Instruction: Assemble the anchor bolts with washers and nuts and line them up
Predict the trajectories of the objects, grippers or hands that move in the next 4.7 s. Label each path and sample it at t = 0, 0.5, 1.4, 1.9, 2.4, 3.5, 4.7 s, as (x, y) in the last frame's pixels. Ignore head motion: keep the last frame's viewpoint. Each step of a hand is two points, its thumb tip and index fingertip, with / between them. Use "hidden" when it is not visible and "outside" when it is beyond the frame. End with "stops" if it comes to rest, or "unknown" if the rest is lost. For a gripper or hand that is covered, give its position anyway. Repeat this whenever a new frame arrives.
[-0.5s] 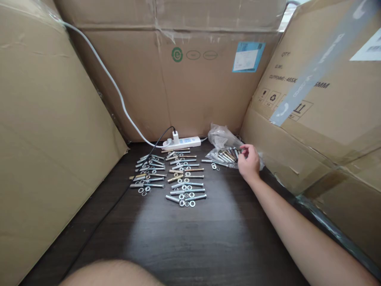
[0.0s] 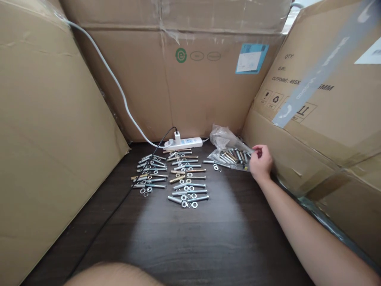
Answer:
silver anchor bolt: hidden hidden (248, 153) (213, 166) (204, 191) (207, 194) (208, 195)
silver hex nut: hidden hidden hidden (208, 164) (200, 189) (200, 192) (200, 194)
silver expansion sleeve: hidden hidden hidden (215, 167) hidden (209, 195) (210, 196)
right hand: (255, 154)/(252, 149) (241, 157)/(240, 155) (243, 151)/(243, 153) (217, 167)/(214, 171) (205, 190)/(205, 197) (202, 198)/(207, 203) (203, 200)/(207, 204)

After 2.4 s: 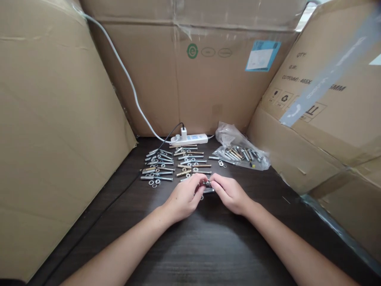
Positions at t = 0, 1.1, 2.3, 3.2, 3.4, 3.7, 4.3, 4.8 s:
left hand: (204, 187)/(208, 183) (201, 186)/(206, 185) (202, 186)/(207, 186) (201, 188)/(209, 186) (202, 188)/(209, 186) (203, 188)/(206, 192) (203, 189)/(209, 188) (204, 189)/(207, 186)
right hand: (212, 183)/(212, 190) (209, 190)/(214, 195) (210, 192)/(214, 196) stops

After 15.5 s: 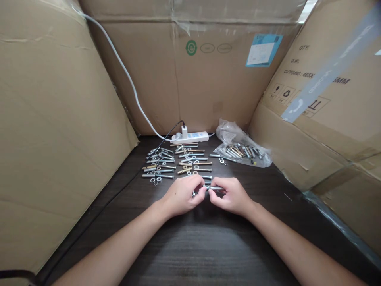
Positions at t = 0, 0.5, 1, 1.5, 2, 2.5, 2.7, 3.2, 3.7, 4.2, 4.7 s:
silver anchor bolt: (215, 188) (216, 188) (217, 185) (218, 184) (213, 186) (213, 189) (213, 188) (215, 184) (219, 179) (215, 187) (213, 187)
silver hex nut: (205, 188) (205, 188) (202, 184) (201, 186) (200, 187) (198, 189) (198, 189) (197, 189) hidden hidden hidden
silver expansion sleeve: (217, 188) (217, 188) (219, 186) (220, 185) (216, 186) (216, 191) (217, 191) (217, 185) (221, 179) (216, 187) (215, 187)
left hand: (204, 190)/(203, 191) (203, 189)/(202, 192) (202, 187)/(201, 187) (206, 180)/(201, 180) (207, 193)/(208, 190) (204, 182)/(204, 188) (203, 181)/(203, 189) (204, 183)/(206, 187) (205, 195)/(210, 202) (207, 197)/(209, 208) (206, 195)/(204, 210)
right hand: (211, 193)/(215, 196) (211, 192)/(215, 195) (212, 190)/(216, 194) (212, 187)/(216, 192) (209, 191)/(205, 186) (209, 192)/(201, 184) (209, 190)/(202, 183) (211, 188)/(206, 182) (212, 179)/(209, 177) (206, 188)/(203, 188) (205, 190)/(201, 188)

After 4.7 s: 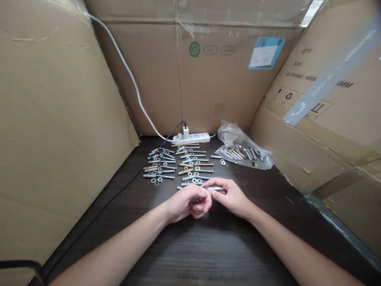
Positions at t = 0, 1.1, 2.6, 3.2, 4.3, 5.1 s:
silver anchor bolt: (215, 188) (213, 187) (215, 191) (218, 185) (213, 191) (231, 170)
silver expansion sleeve: (217, 188) (215, 187) (216, 191) (220, 185) (199, 194) (200, 183)
left hand: (208, 196)/(205, 211) (201, 185)/(201, 189) (201, 195)/(204, 187) (198, 192)/(201, 182) (207, 187)/(205, 194) (206, 183)/(203, 188)
right hand: (207, 191)/(203, 189) (211, 191)/(205, 183) (204, 193)/(199, 193) (210, 187)/(209, 183) (210, 192)/(202, 185) (235, 167)/(233, 174)

